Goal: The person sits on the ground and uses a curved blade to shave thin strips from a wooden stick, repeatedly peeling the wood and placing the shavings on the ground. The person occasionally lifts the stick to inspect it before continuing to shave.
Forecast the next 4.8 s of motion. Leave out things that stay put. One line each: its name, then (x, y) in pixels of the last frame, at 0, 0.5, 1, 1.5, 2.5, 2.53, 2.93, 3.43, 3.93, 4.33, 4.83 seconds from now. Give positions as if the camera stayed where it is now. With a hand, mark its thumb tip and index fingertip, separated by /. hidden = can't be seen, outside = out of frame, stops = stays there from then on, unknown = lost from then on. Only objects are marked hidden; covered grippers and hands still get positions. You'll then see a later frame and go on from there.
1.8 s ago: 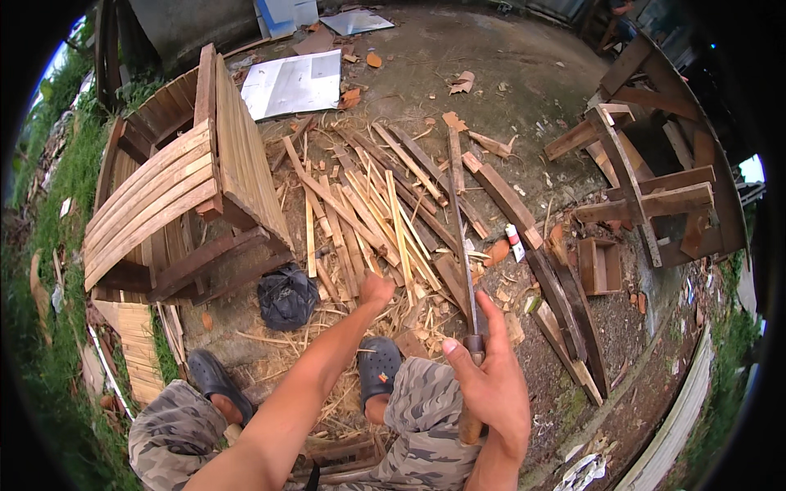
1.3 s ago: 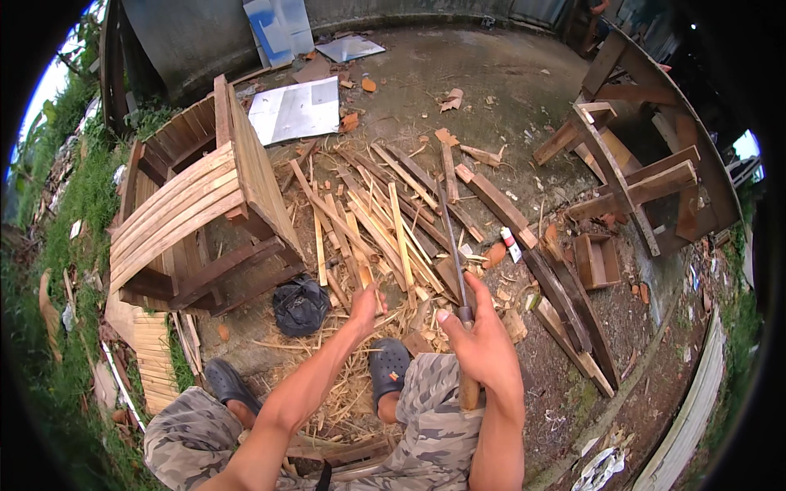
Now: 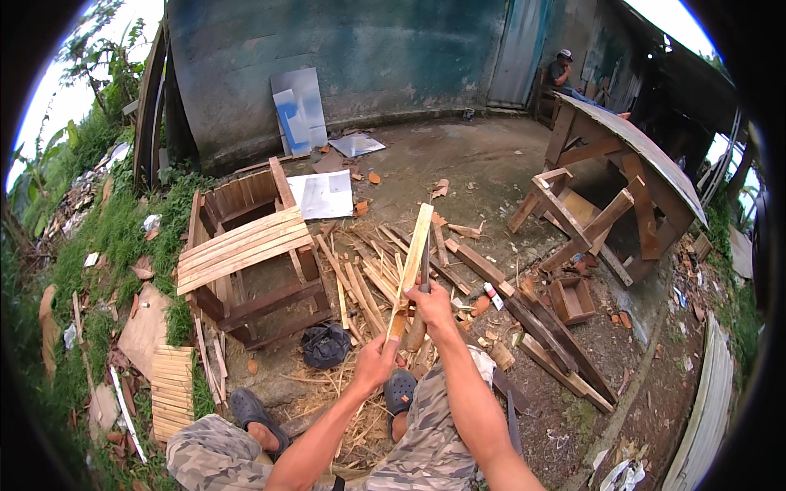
machete with wooden handle: (424, 273) (408, 271) (293, 318) (319, 316) (313, 425) (313, 426) (314, 429) (313, 428) (321, 426) (336, 407) (351, 407)
pale flat wooden slat: (410, 273) (390, 279) (286, 331) (278, 379) (299, 429) (299, 430) (292, 426) (295, 421) (294, 423) (310, 399) (290, 390)
left hand: (394, 338)/(399, 344) (342, 287)/(335, 279) (271, 277)/(259, 279) (246, 362)/(253, 358) (279, 426)/(288, 433) (278, 428)/(288, 436) (272, 426)/(284, 433) (268, 417)/(283, 430) (266, 420)/(282, 430) (247, 401)/(264, 404) (294, 381)/(288, 371)
right hand: (405, 289)/(411, 283) (386, 293)/(393, 282) (308, 361)/(305, 347) (322, 346)/(328, 336) (329, 442)/(333, 437) (330, 447)/(334, 442) (329, 445)/(338, 443) (327, 443)/(336, 443) (334, 443)/(342, 444) (349, 425)/(358, 432) (353, 422)/(361, 431)

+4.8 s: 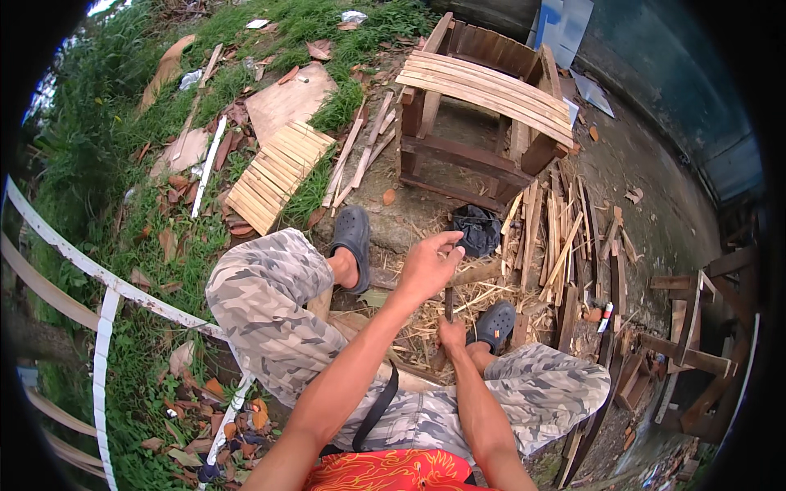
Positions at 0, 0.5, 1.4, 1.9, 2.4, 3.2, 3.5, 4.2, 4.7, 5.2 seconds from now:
machete with wooden handle: (450, 302) (425, 294) (411, 286) (417, 287) (414, 289) (391, 283) (423, 298) (409, 287) (396, 286) (410, 289)
pale flat wooden slat: (447, 254) (427, 262) (404, 280) (414, 283) (408, 274) (404, 276) (411, 278) (400, 277) (402, 276) (408, 273)
left hand: (461, 251)/(458, 235) (434, 261)/(427, 253) (403, 261)/(396, 254) (412, 259)/(410, 251) (394, 254)/(392, 248) (378, 261)/(381, 258) (389, 258)/(392, 256) (374, 262)/(379, 260) (379, 263)/(383, 261) (375, 252)/(380, 253)
right hand: (439, 316)/(438, 329) (421, 316)/(423, 323) (409, 308)/(411, 312) (409, 308)/(410, 320) (411, 311)/(414, 322) (396, 304)/(400, 307) (417, 320)/(420, 325) (406, 309)/(409, 316) (399, 310)/(404, 313) (409, 306)/(411, 313)

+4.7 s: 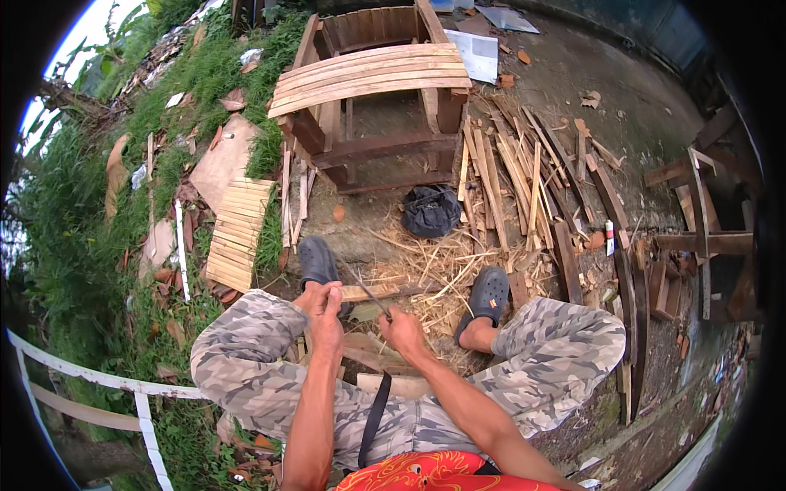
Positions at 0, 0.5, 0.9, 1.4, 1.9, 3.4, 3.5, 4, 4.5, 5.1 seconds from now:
machete with wooden handle: (372, 297) (388, 294) (411, 305) (342, 294) (356, 291) (386, 297) (374, 297) (406, 307) (403, 302) (383, 295)
pale flat wooden slat: (360, 292) (364, 288) (348, 279) (346, 280) (350, 283) (350, 279) stops
left hand: (332, 290)/(337, 285) (322, 282)/(330, 280) (302, 271)/(305, 280) (300, 284)/(306, 281) (314, 288)/(320, 288) (308, 280)/(314, 280) (310, 279)/(316, 279) (307, 270)/(315, 273) (304, 276)/(309, 276) (312, 275)/(319, 283)
right hand: (383, 319)/(391, 319) (392, 311)/(399, 316) (410, 317)/(416, 319) (356, 319)/(363, 321) (365, 318)/(371, 321) (390, 320)/(395, 322) (389, 320)/(392, 323) (398, 324)/(404, 328) (401, 324)/(407, 328) (389, 316)/(394, 319)

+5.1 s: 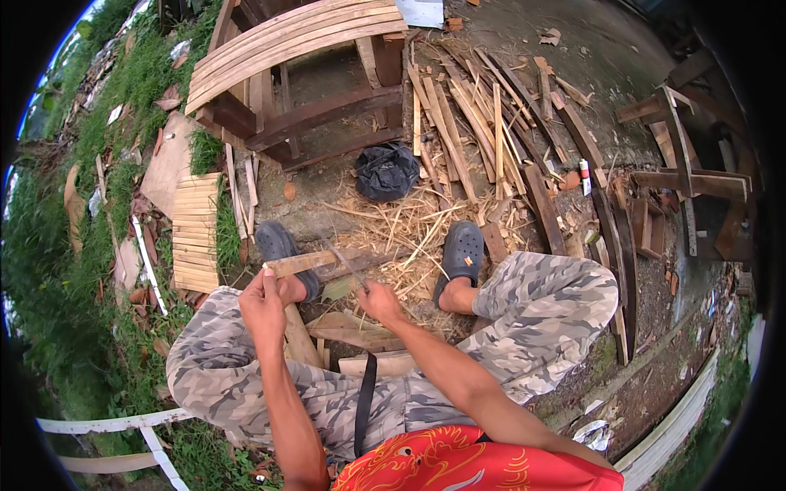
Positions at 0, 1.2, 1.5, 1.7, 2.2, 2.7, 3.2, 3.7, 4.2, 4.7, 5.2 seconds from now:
machete with wooden handle: (351, 269) (345, 269) (348, 268) (368, 271) (341, 268) (336, 269) (318, 278) (337, 270) (341, 276) (368, 276) (373, 273)
left hand: (266, 271)/(277, 276) (254, 290)/(261, 283) (254, 292)/(260, 284) (253, 287)/(262, 281) (257, 278)/(259, 271) (251, 286)/(254, 282) (256, 281)/(260, 276) (261, 284)/(263, 276) (263, 278)/(268, 272) (261, 275)/(272, 275) (267, 281)/(277, 276)
right hand: (361, 291)/(368, 292) (357, 291)/(364, 292) (366, 293)/(370, 293) (371, 293)/(374, 295) (358, 293)/(364, 294) (346, 295)/(352, 293) (346, 295)/(350, 295) (339, 293)/(348, 294) (353, 297)/(357, 296) (371, 295)/(376, 297) (373, 294)/(379, 298)

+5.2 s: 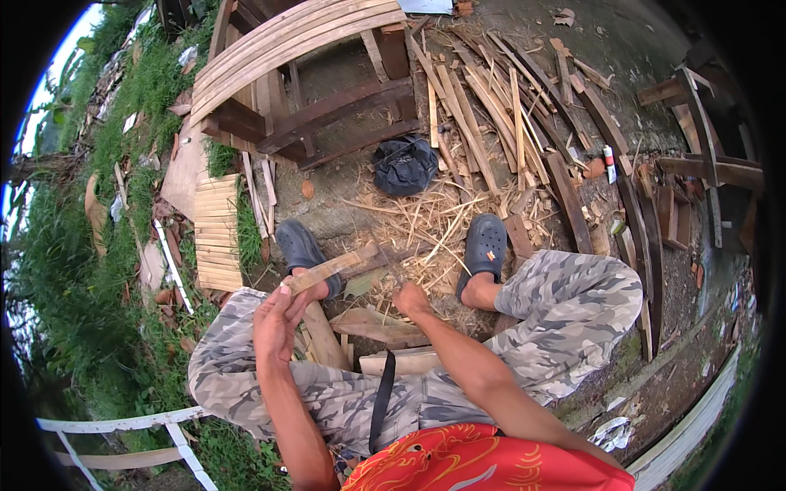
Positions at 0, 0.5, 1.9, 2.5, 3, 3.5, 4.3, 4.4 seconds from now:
machete with wooden handle: (395, 269) (318, 284) (336, 272) (322, 303) (312, 319) (313, 314) (319, 314) (315, 319)
pale flat wooden slat: (330, 266) (329, 273) (331, 273) (349, 283) (344, 288) (341, 289) (343, 295) (343, 295)
left hand: (284, 284)/(295, 278) (294, 292)/(312, 290) (299, 290)/(315, 288) (326, 313)/(338, 301) (317, 323)/(328, 313) (312, 324)/(326, 315) (316, 334)/(328, 326) (315, 333)/(327, 326)
right hand: (395, 290)/(402, 293) (345, 309)/(353, 310) (356, 300)/(366, 303) (356, 331)/(364, 332) (353, 338)/(358, 332) (345, 338)/(350, 332) (349, 341)/(355, 336) (350, 344)/(355, 339)

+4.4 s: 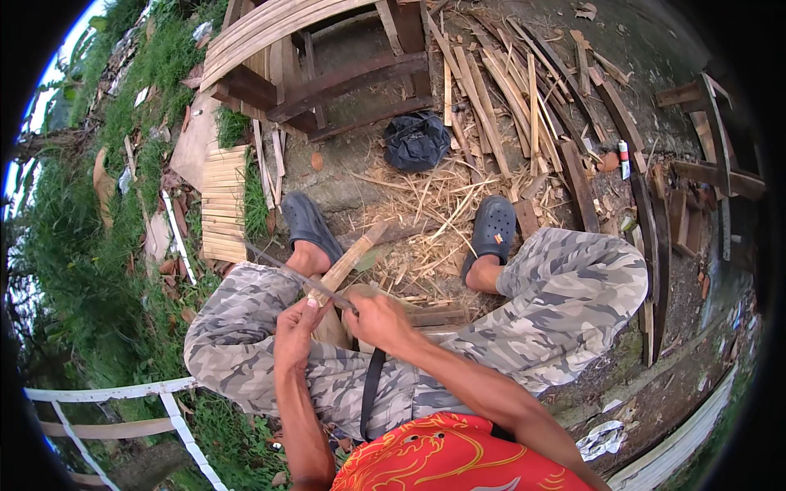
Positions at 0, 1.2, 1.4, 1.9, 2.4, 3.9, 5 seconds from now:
machete with wooden handle: (314, 285) (383, 234) (373, 232) (394, 236) (405, 236) (408, 221) (431, 204)
pale flat wooden slat: (345, 263) (334, 246) (330, 237) (330, 190) (332, 181) (335, 179) (355, 219)
left hand: (313, 299)/(327, 293) (304, 266)/(307, 256) (323, 257)/(318, 252) (293, 230)/(280, 233) (311, 172)/(308, 183) (328, 170)/(315, 155) (362, 226)/(357, 216)
right hand: (348, 313)/(354, 308) (387, 264)/(394, 268) (385, 263)/(391, 267) (397, 264)/(403, 271) (410, 269)/(415, 279) (406, 255)/(410, 265) (428, 242)/(434, 255)

